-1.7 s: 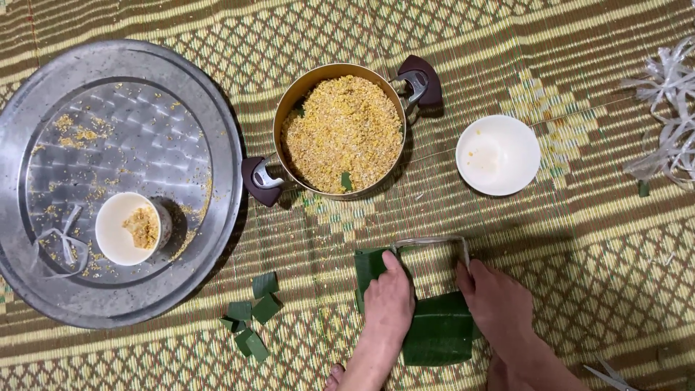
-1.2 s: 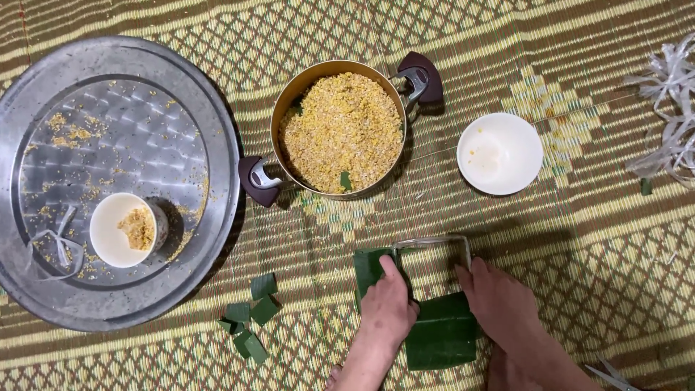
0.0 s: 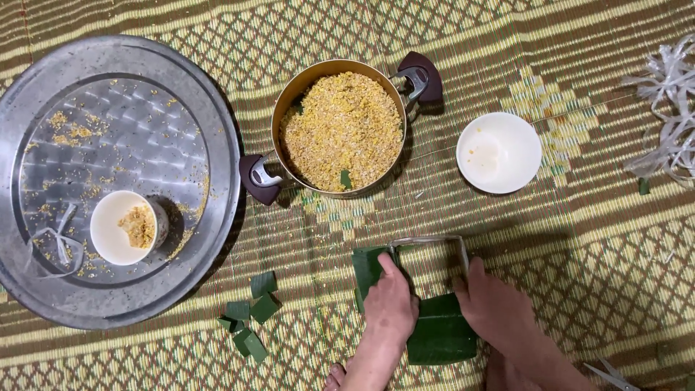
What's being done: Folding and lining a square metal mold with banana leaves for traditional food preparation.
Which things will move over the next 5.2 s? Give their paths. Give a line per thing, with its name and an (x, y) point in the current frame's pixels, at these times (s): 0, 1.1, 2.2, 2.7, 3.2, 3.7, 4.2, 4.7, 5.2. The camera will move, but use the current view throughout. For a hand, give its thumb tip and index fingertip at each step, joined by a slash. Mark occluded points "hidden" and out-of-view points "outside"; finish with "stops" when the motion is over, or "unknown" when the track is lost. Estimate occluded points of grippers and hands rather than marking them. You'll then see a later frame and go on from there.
left hand: (404, 297)/(387, 270) (406, 292)/(387, 263) (398, 256)/(386, 254) (398, 255)/(382, 253) (389, 264)/(388, 261) (391, 260)/(382, 255) (398, 267)/(387, 256) (400, 267)/(389, 263) (397, 276)/(379, 278)
right hand: (462, 288)/(480, 282) (466, 296)/(481, 280) (464, 296)/(475, 282) (465, 297)/(476, 280) (461, 296)/(474, 279) (448, 292)/(474, 286) (468, 289)/(473, 294) stops

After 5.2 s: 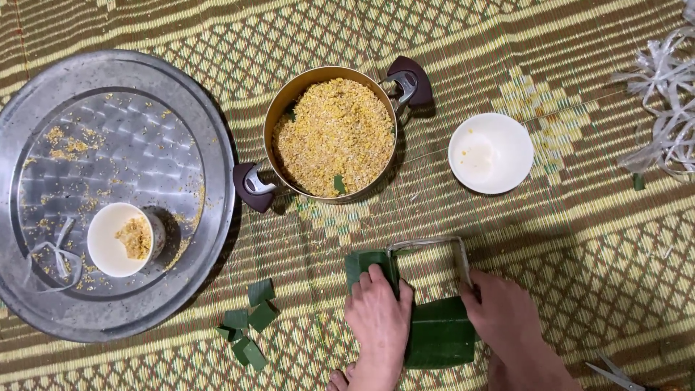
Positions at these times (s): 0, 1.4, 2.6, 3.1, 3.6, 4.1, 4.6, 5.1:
square metal mold: (430, 273) (432, 274) (434, 277) (443, 283) stops
dark ribbed banana leaf piece: (363, 268) (367, 274) (370, 273) (380, 287) (380, 287) (380, 287) (380, 287) (360, 281)
dark glossy banana leaf piece: (440, 333) (443, 335) (443, 335) (473, 352) (465, 344) (468, 345) (470, 339) (447, 343)
left hand: (396, 280)/(377, 283) (405, 302)/(386, 291) (421, 290)/(383, 292) (475, 314)/(460, 312) (476, 320)/(455, 308) (476, 321)/(447, 318) (474, 326)/(452, 307) (401, 280)/(392, 261)
right hand: (467, 291)/(471, 298) (462, 293)/(480, 272) (471, 284)/(492, 286) (469, 285)/(490, 301) (468, 291)/(487, 301) (471, 288)/(490, 303) (469, 296)/(487, 307) (470, 296)/(487, 311)

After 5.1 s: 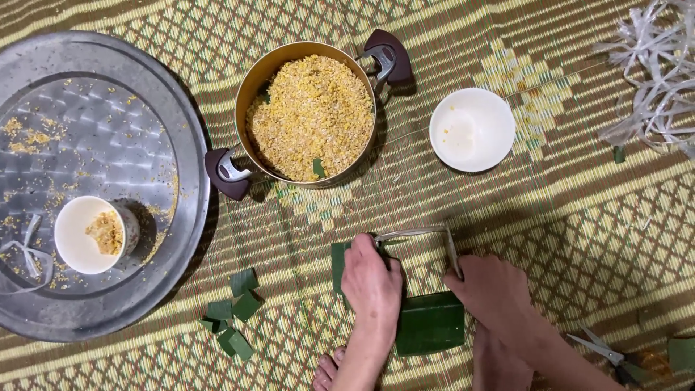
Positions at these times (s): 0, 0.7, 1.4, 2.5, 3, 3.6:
dark ribbed banana leaf piece: (341, 267) (360, 276) (360, 276) (366, 261) (346, 266) (358, 271)
dark glossy banana leaf piece: (430, 324) (445, 334) (444, 337) (430, 331) (428, 332) (436, 335)
left hand: (383, 263)/(373, 245) (448, 316)/(436, 303) (451, 315)/(432, 301) (386, 269)/(366, 256) (388, 270)/(371, 249) (394, 306)/(367, 272)
right hand: (452, 277)/(469, 290) (469, 322)/(457, 308) (467, 322)/(457, 310) (464, 320)/(459, 316) (461, 323)/(456, 315) (474, 326)/(455, 309)

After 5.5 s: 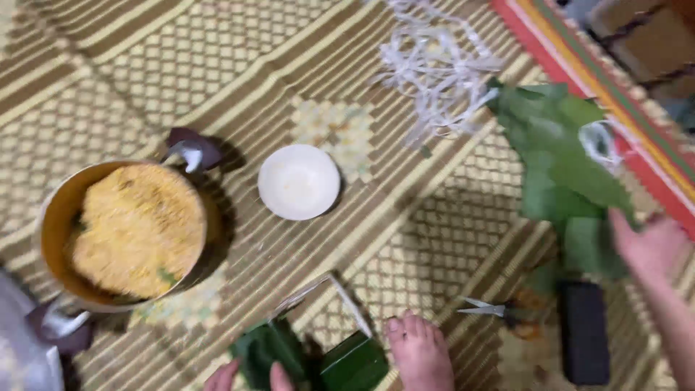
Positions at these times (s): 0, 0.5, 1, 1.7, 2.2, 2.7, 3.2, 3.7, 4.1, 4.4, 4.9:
square metal mold: (323, 317) (323, 317) (323, 317) (323, 317) (323, 317) (323, 317) (323, 317) (299, 354) stops
long light green banana leaf piece: (576, 201) (576, 201) (589, 215) (400, 243) outside outside (343, 389) (340, 387) (346, 382) (338, 376) (330, 368)
squarish pale banana leaf piece: (593, 247) (589, 250) (644, 264) hidden hidden hidden hidden hidden hidden hidden hidden
right hand: (513, 271)/(521, 263) (385, 343)/(399, 327) (533, 186)/(559, 166) (472, 273)/(460, 264) (369, 342)/(351, 321) outside outside/(382, 346) outside/(376, 350) outside/(389, 385) (386, 385)/(377, 382) (374, 377)/(366, 376)

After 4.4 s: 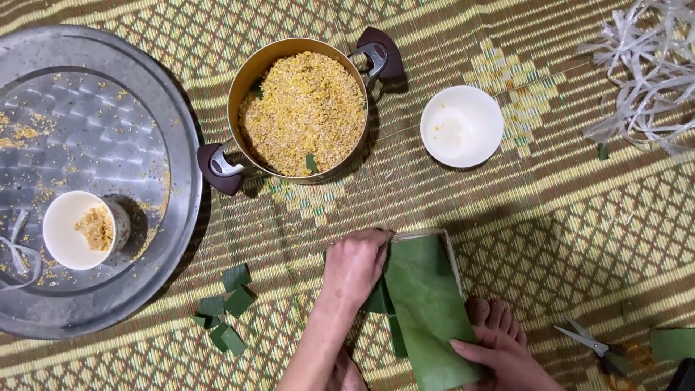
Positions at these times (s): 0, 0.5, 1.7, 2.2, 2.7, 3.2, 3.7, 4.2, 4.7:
long light green banana leaf piece: (430, 312) (429, 301) (418, 283) (419, 279) (421, 271) (421, 264) stops
left hand: (379, 248)/(386, 236) (379, 251)/(387, 242) (379, 251)/(387, 241) (382, 248)/(390, 245) (382, 247)/(392, 245) (384, 248)/(394, 243) (384, 250)/(393, 245) (410, 270)/(385, 216) (404, 334)/(404, 316)
right hand: (462, 347)/(450, 340) (457, 333)/(445, 328) (447, 316)/(447, 321) (436, 223)/(445, 216) (431, 210)/(433, 210) (428, 202)/(433, 204) (429, 200)/(435, 201) (459, 207)/(464, 203) (470, 343)/(455, 297)

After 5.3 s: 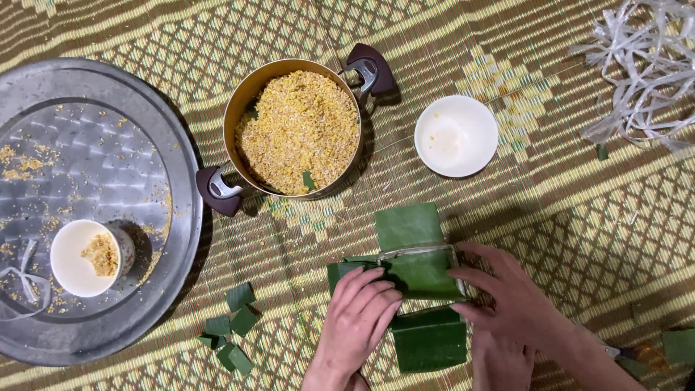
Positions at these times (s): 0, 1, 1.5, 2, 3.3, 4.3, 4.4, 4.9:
left hand: (402, 304)/(401, 297) (377, 306)/(422, 245) (409, 302)/(423, 245) (396, 302)/(422, 246) (393, 279)/(406, 241) (374, 278)/(397, 241) stops
right hand: (457, 310)/(450, 275) (461, 296)/(457, 282) (453, 289)/(455, 271) (450, 264)/(447, 244) (455, 244)/(449, 234) (458, 240)/(439, 227) (456, 241)/(439, 229) (445, 254)/(432, 244)

